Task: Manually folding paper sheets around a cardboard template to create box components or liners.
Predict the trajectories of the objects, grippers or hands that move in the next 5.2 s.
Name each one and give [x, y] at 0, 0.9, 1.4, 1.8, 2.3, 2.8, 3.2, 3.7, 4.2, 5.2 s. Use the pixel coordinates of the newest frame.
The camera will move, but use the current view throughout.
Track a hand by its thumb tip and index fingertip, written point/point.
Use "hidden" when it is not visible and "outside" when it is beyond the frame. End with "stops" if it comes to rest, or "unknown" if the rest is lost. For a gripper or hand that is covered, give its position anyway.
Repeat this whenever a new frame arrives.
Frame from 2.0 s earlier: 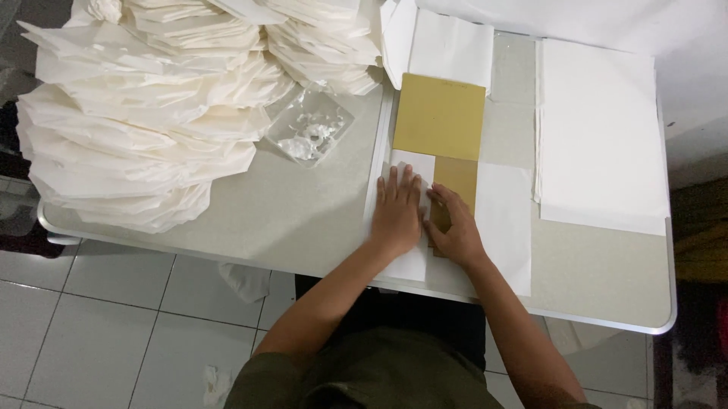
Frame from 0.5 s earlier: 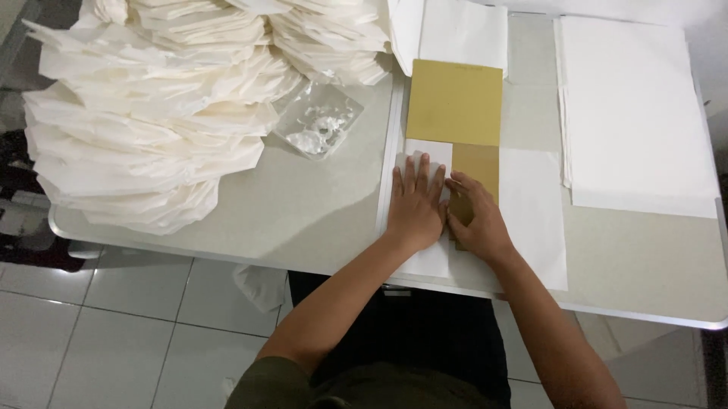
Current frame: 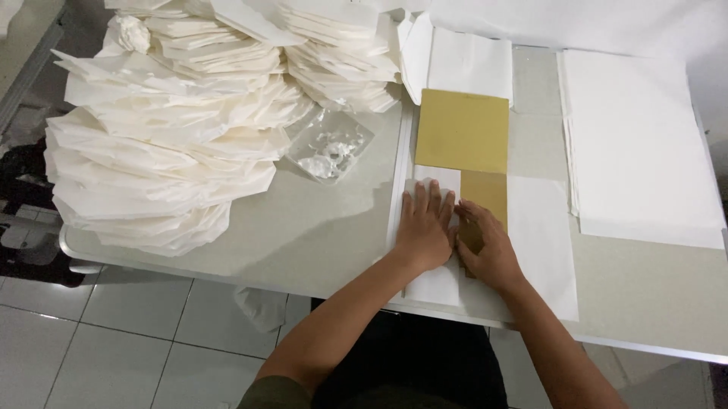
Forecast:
white paper sheet: [519, 240] [517, 238] [519, 237] [522, 235] [521, 238] [521, 238] [520, 238] [532, 228] stops
left hand: [457, 225]/[451, 194] [462, 224]/[450, 193] [457, 223]/[452, 190] [421, 271]/[434, 235] [420, 300]/[432, 235] [426, 268]/[437, 216] [455, 228]/[458, 193] [460, 236]/[459, 192] [469, 237]/[473, 191] [440, 228]/[450, 199]
right hand: [456, 242]/[461, 200] [452, 245]/[460, 207] [460, 241]/[468, 206] [458, 243]/[466, 206] [450, 247]/[446, 211] [464, 245]/[453, 203] [455, 239]/[504, 189] [475, 240]/[529, 185] [476, 239]/[514, 183] [487, 233]/[488, 189]

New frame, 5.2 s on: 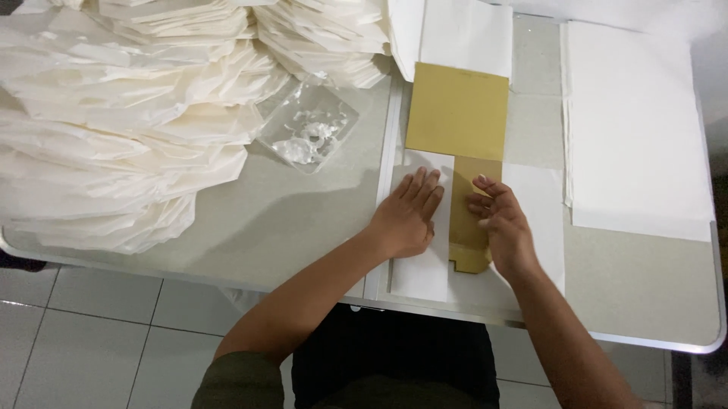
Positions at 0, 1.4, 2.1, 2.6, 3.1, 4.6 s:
left hand: [431, 221]/[442, 189] [440, 211]/[440, 184] [429, 226]/[434, 179] stops
right hand: [481, 228]/[484, 180] [276, 198]/[281, 147] [462, 188]/[452, 153] [440, 197]/[449, 165] [437, 195]/[447, 166] [449, 198]/[445, 188]

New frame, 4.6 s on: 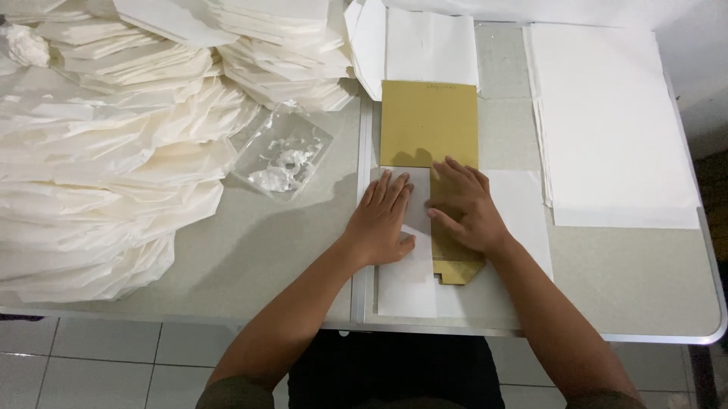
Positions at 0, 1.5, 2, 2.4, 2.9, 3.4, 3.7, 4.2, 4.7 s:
right hand: [429, 211]/[425, 201] [427, 203]/[423, 190] [425, 215]/[426, 209] [428, 218]/[425, 210] [429, 206]/[430, 183] [432, 200]/[425, 179] [435, 200]/[434, 175] [435, 201]/[429, 185] [431, 194]/[428, 173]

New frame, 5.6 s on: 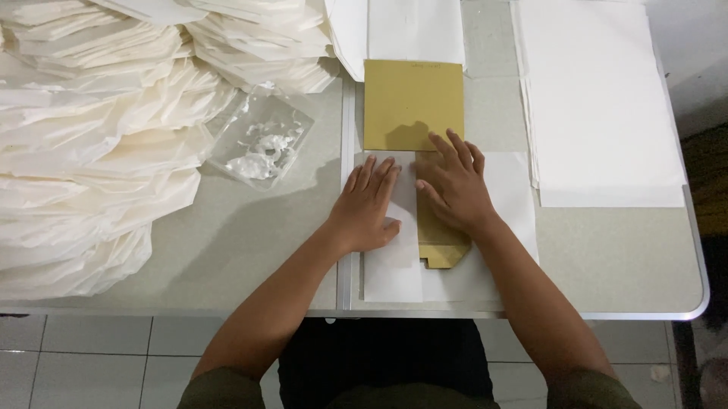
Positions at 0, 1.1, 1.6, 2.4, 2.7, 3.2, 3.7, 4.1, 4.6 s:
left hand: [397, 225]/[397, 170] [398, 225]/[395, 172] [398, 225]/[396, 172] [398, 225]/[396, 173] [398, 225]/[396, 173] [398, 225]/[395, 172] [396, 226]/[396, 173] [397, 227]/[393, 190] [400, 227]/[391, 191]

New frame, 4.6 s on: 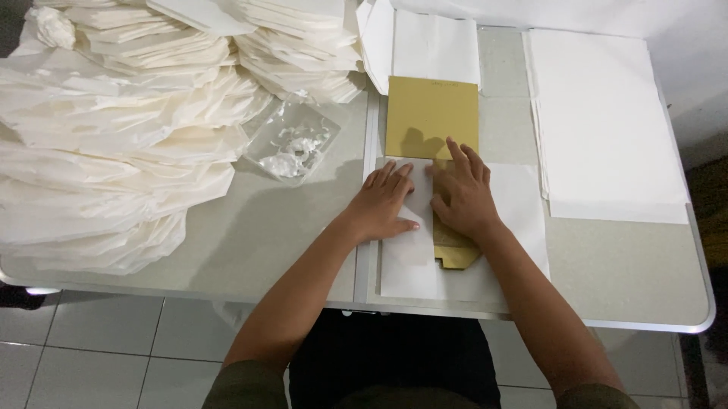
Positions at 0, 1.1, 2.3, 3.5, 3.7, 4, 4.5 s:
left hand: [415, 228]/[409, 195] [410, 220]/[402, 193] [421, 217]/[412, 178] [422, 235]/[413, 190] stops
right hand: [440, 199]/[429, 169] [361, 200]/[361, 160] [292, 202]/[285, 143] [416, 300]/[425, 255] [430, 279]/[438, 241] [435, 260]/[453, 218] [431, 261]/[455, 213]

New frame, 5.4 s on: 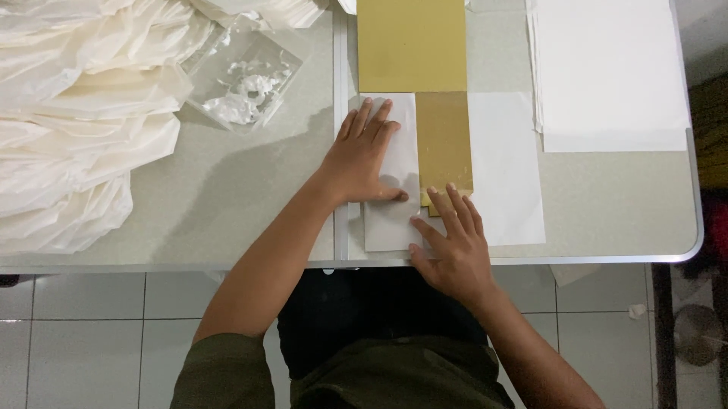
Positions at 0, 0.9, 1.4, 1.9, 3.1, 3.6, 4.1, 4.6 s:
white paper sheet: [485, 169] [485, 169] [485, 169] [485, 169] [486, 170] [485, 168] [423, 165] [420, 165]
right hand: [410, 244]/[409, 224] [400, 249]/[412, 214] [401, 249]/[414, 213] [396, 255]/[412, 212] [506, 195]/[563, 153] [515, 172]/[557, 118] [419, 193]/[430, 138] [413, 193]/[424, 139]

